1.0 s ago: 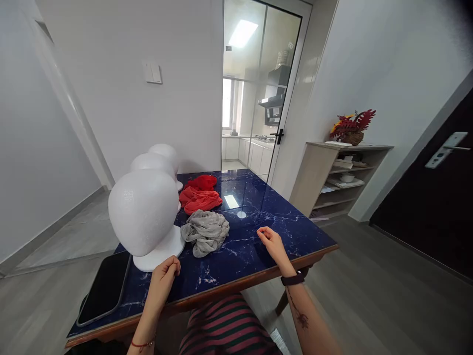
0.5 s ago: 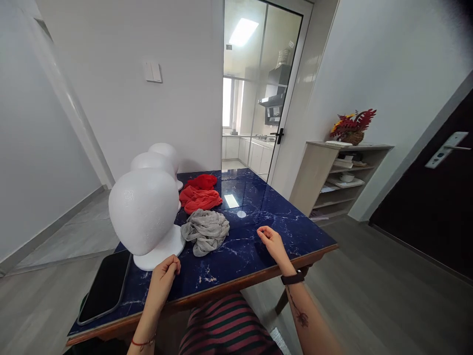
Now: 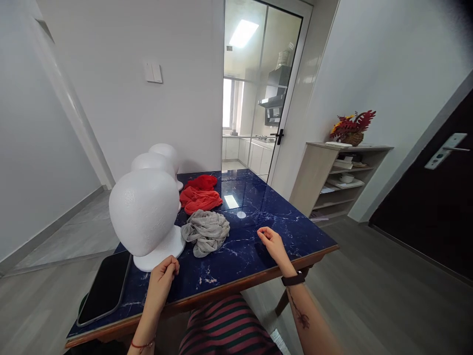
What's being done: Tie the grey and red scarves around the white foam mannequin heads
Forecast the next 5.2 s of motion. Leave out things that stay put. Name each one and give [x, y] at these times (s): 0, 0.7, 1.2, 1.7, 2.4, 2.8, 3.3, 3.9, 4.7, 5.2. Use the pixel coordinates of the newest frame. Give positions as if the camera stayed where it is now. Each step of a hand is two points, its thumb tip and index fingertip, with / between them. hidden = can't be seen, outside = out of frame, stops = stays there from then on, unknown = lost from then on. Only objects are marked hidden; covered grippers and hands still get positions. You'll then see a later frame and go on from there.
white foam mannequin head: [146, 214] [146, 214] [146, 215] [149, 216] [221, 192] [218, 193] [220, 192] [218, 181] stops
grey scarf: [206, 232] [206, 232] [205, 231] [231, 213] [256, 197] [253, 203] [270, 190] [229, 228] [230, 225] [235, 202]
left hand: [175, 264]/[176, 272] [158, 264]/[160, 270] [171, 246]/[137, 232] [173, 242]/[155, 235] [228, 215]/[208, 201] [228, 218]/[205, 202] [226, 224]/[206, 210] [199, 240]/[203, 243] [164, 253]/[174, 239] [230, 227]/[232, 207]
right hand: [257, 231]/[257, 234] [257, 232]/[257, 234] [219, 245]/[220, 213] unknown

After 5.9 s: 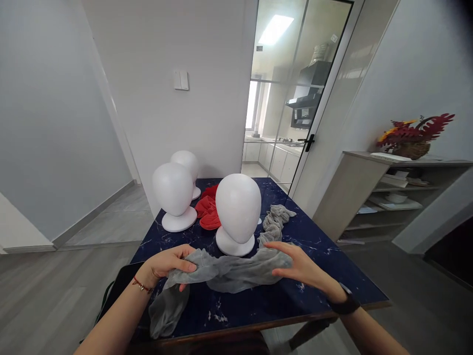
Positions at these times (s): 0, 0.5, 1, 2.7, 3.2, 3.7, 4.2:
grey scarf: [235, 270] [226, 292] [264, 216] [222, 262] [227, 264] [265, 250] [256, 266]
left hand: [196, 269]/[200, 274] [169, 283]/[177, 294] [193, 240]/[198, 251] [223, 237]/[227, 241] [237, 247]/[240, 244] stops
right hand: [272, 272]/[264, 246] [284, 306]/[276, 316] [323, 185]/[319, 213] unknown

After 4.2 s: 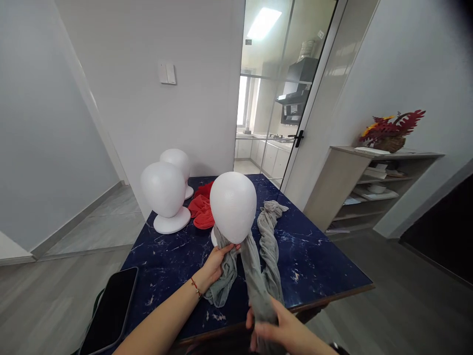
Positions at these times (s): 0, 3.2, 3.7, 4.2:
grey scarf: [252, 263] hidden [229, 258] [258, 244]

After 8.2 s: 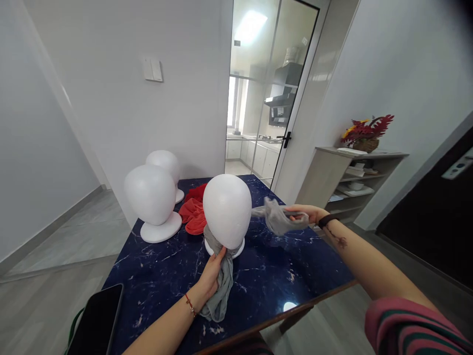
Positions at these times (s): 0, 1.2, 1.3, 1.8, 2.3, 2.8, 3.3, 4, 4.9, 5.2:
grey scarf: [225, 258] [238, 275] [238, 276] [230, 276] [220, 281] [219, 278] [223, 271] [229, 275] [222, 262] [221, 260]
left hand: [227, 248]/[228, 247] [235, 260]/[233, 252] [232, 264]/[230, 257] [206, 261]/[215, 263] unknown

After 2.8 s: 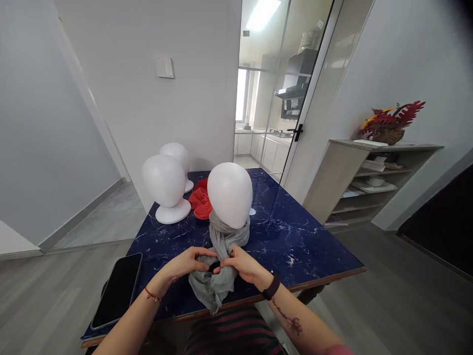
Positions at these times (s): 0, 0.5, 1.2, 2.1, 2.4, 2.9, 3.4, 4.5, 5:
grey scarf: [221, 252] [224, 247] [230, 251] [225, 242] [224, 240] [228, 243] [218, 241] [231, 259] [231, 260]
left hand: [210, 268]/[218, 257] [202, 263]/[203, 246] [224, 244]/[229, 236] [215, 247]/[223, 238] [216, 242]/[214, 230] [222, 247]/[216, 241] [192, 240]/[187, 246] [217, 241]/[221, 247] [226, 247]/[220, 252]
right hand: [219, 265]/[217, 254] [232, 256]/[234, 246] [226, 273]/[220, 266] [224, 258]/[223, 233] [217, 249]/[213, 237] [219, 240]/[219, 231] [229, 242]/[228, 234] [238, 255]/[236, 251] [247, 229]/[251, 215]

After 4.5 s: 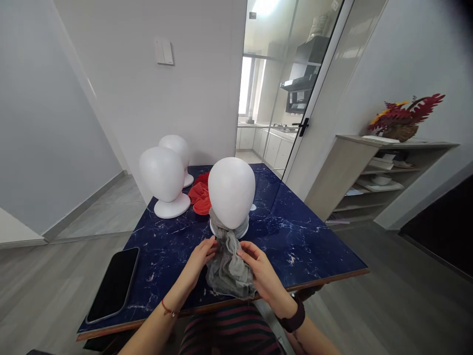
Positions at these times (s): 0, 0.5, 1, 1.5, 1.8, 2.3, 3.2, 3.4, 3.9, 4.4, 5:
white foam mannequin head: [231, 195] [231, 195] [232, 196] [231, 195] [230, 195] [233, 196] [271, 167] [268, 162] [262, 163] [261, 161] [259, 151]
grey scarf: [229, 257] [229, 258] [230, 259] [229, 258] [230, 257] [231, 260] [262, 206] [262, 198] [258, 194] [252, 183] [254, 171]
left hand: [216, 239]/[219, 244] [225, 245]/[219, 249] [222, 252]/[220, 246] [219, 236]/[208, 222] [225, 234]/[217, 217] [227, 235]/[220, 216] [265, 206]/[259, 189] [263, 196]/[257, 182] [253, 196]/[247, 185] [244, 228]/[248, 212] [238, 234]/[241, 217]
right hand: [237, 254]/[235, 249] [247, 227]/[252, 212] [232, 224]/[238, 202] [230, 224]/[232, 204] [230, 218]/[232, 201] [230, 220]/[232, 206] unknown

